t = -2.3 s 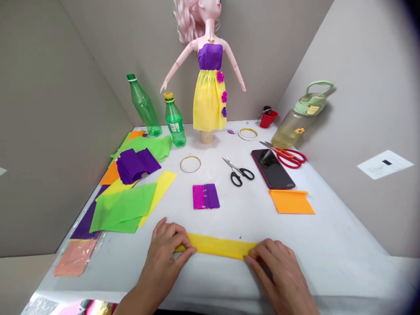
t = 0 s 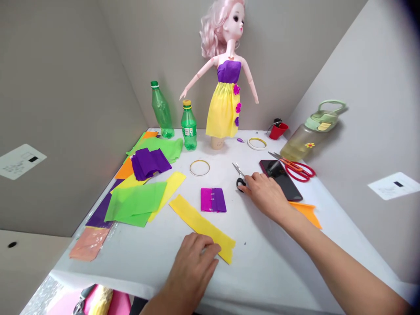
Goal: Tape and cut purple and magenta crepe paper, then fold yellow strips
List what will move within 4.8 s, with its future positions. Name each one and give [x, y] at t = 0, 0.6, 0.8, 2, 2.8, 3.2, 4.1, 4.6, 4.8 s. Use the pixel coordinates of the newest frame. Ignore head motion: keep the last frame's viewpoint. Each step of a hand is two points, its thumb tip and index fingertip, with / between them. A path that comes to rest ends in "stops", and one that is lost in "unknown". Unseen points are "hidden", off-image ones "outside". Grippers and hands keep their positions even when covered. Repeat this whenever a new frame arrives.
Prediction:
yellow crepe paper strip: [202, 227] [189, 234] [187, 238] [224, 203] [216, 203] [218, 204] [222, 203] [232, 187] [232, 188]
left hand: [212, 257]/[222, 254] [191, 257]/[195, 259] [182, 241]/[182, 243] [219, 187]/[215, 189] [216, 191]/[216, 195] [217, 193]/[217, 197] [214, 190]/[216, 191] [222, 202]/[223, 192] [221, 201]/[221, 187]
right hand: [242, 186]/[247, 184] [232, 291]/[207, 239] [199, 270]/[195, 237] [224, 188]/[223, 194] [221, 190]/[223, 197] [221, 190]/[223, 197] [222, 187]/[224, 195] [237, 174]/[237, 182] [237, 175]/[237, 183]

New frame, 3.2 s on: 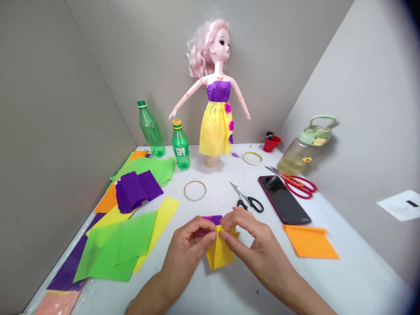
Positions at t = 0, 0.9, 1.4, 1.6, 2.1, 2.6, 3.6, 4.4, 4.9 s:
yellow crepe paper strip: [220, 249] [226, 248] [236, 225] [235, 227] [237, 225] [231, 226] [245, 240] [236, 260] [232, 242]
left hand: [218, 233]/[218, 236] [214, 230]/[216, 228] [224, 244]/[225, 229] [223, 244]/[221, 223] [219, 237]/[220, 240] [213, 232]/[207, 235] [225, 263]/[243, 255] [216, 247]/[236, 250] [224, 247]/[227, 242]
right hand: [222, 230]/[226, 238] [223, 225]/[226, 234] [240, 210]/[240, 217] [240, 212]/[241, 219] [250, 205]/[250, 209] [246, 203]/[245, 207] [238, 204]/[239, 210] [227, 219]/[229, 225] [225, 222]/[228, 229]

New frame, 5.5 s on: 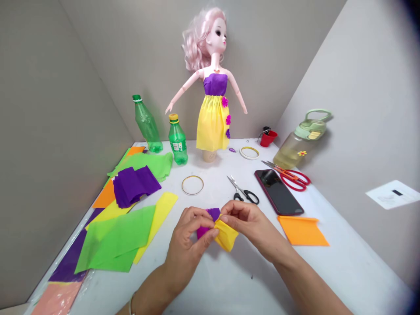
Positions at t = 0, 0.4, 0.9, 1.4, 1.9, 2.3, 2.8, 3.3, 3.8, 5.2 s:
yellow crepe paper strip: [226, 234] [224, 233] [221, 233] [222, 223] [222, 231] [222, 228] [222, 237] [219, 236] [204, 210] [188, 194]
black-handled scissors: [241, 192] [241, 192] [241, 192] [241, 192] [241, 192] [241, 192] [241, 192] [241, 192] [239, 192] [210, 225]
left hand: [217, 230]/[218, 233] [216, 226]/[216, 234] [214, 226]/[212, 235] [212, 224]/[207, 225] [218, 228]/[217, 232] [231, 246]/[223, 241] [226, 243]/[224, 237] [230, 244]/[225, 239] [210, 216]/[208, 216] [193, 204]/[193, 201]
right hand: [220, 215]/[222, 221] [219, 218]/[222, 224] [217, 219]/[218, 225] [224, 209]/[225, 217] [219, 215]/[220, 225] [225, 211]/[224, 220] [217, 223]/[218, 232] [217, 224]/[217, 232] [241, 202]/[242, 198] [212, 234]/[201, 215]

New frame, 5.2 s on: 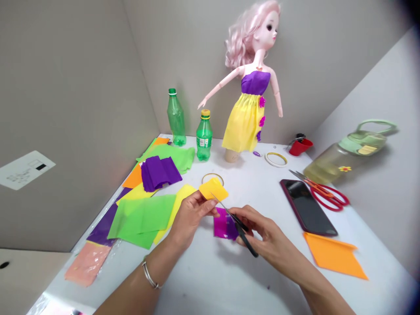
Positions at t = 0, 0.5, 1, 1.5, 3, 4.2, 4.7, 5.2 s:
yellow crepe paper strip: [214, 190] [213, 190] [212, 189] [213, 189] [213, 191] [219, 198] [216, 197] [219, 201]
right hand: [235, 233]/[224, 213] [231, 233]/[221, 211] [228, 234]/[222, 212] [229, 235]/[222, 213] [228, 236]/[221, 215] stops

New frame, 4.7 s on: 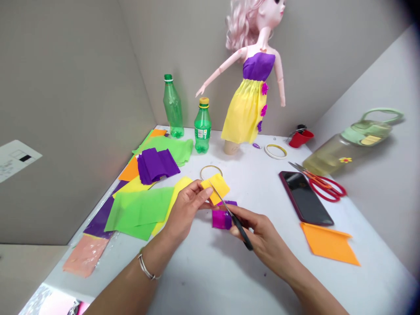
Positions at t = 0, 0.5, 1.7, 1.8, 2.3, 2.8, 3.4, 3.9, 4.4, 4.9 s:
yellow crepe paper strip: [215, 189] [218, 193] [220, 200] [220, 200] [211, 197] [206, 194] [207, 195] [222, 248] [233, 276] [233, 284]
black-handled scissors: [233, 217] [233, 220] [234, 220] [233, 219] [226, 208] [244, 200] [252, 187] [259, 193] stops
left hand: [216, 189]/[216, 191] [218, 193]/[216, 196] [218, 193]/[215, 197] [218, 192]/[215, 197] [213, 188]/[208, 191] [207, 185]/[201, 186] [210, 185]/[204, 186] [227, 237]/[220, 238] [219, 257]/[226, 265] [233, 279]/[227, 272]
right hand: [225, 225]/[216, 205] [224, 227]/[216, 207] [225, 229]/[224, 228] [224, 228]/[223, 226] [220, 212]/[219, 220] [253, 193]/[226, 203] [255, 193]/[256, 188] [228, 269]/[227, 235] [238, 282]/[231, 270] [237, 291]/[231, 279]

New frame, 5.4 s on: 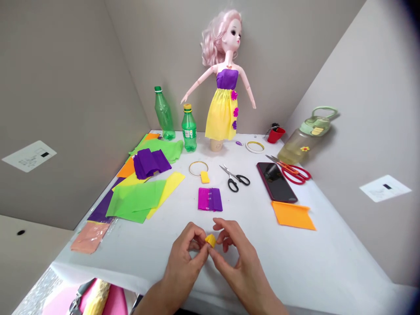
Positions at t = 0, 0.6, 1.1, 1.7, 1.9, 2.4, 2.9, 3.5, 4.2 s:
left hand: [209, 244]/[206, 244] [209, 241]/[205, 243] [197, 235]/[197, 231] [198, 237]/[197, 239] [202, 239]/[200, 241] [189, 232]/[187, 233] [179, 230]/[179, 221] [200, 239]/[204, 242] [203, 241]/[203, 247]
right hand: [214, 249]/[213, 223] [224, 239]/[218, 221] [235, 240]/[228, 237] [227, 242]/[221, 229] [219, 240]/[210, 230] [235, 237]/[231, 236] [257, 231]/[252, 227] [228, 235]/[227, 244] [214, 242]/[209, 246]

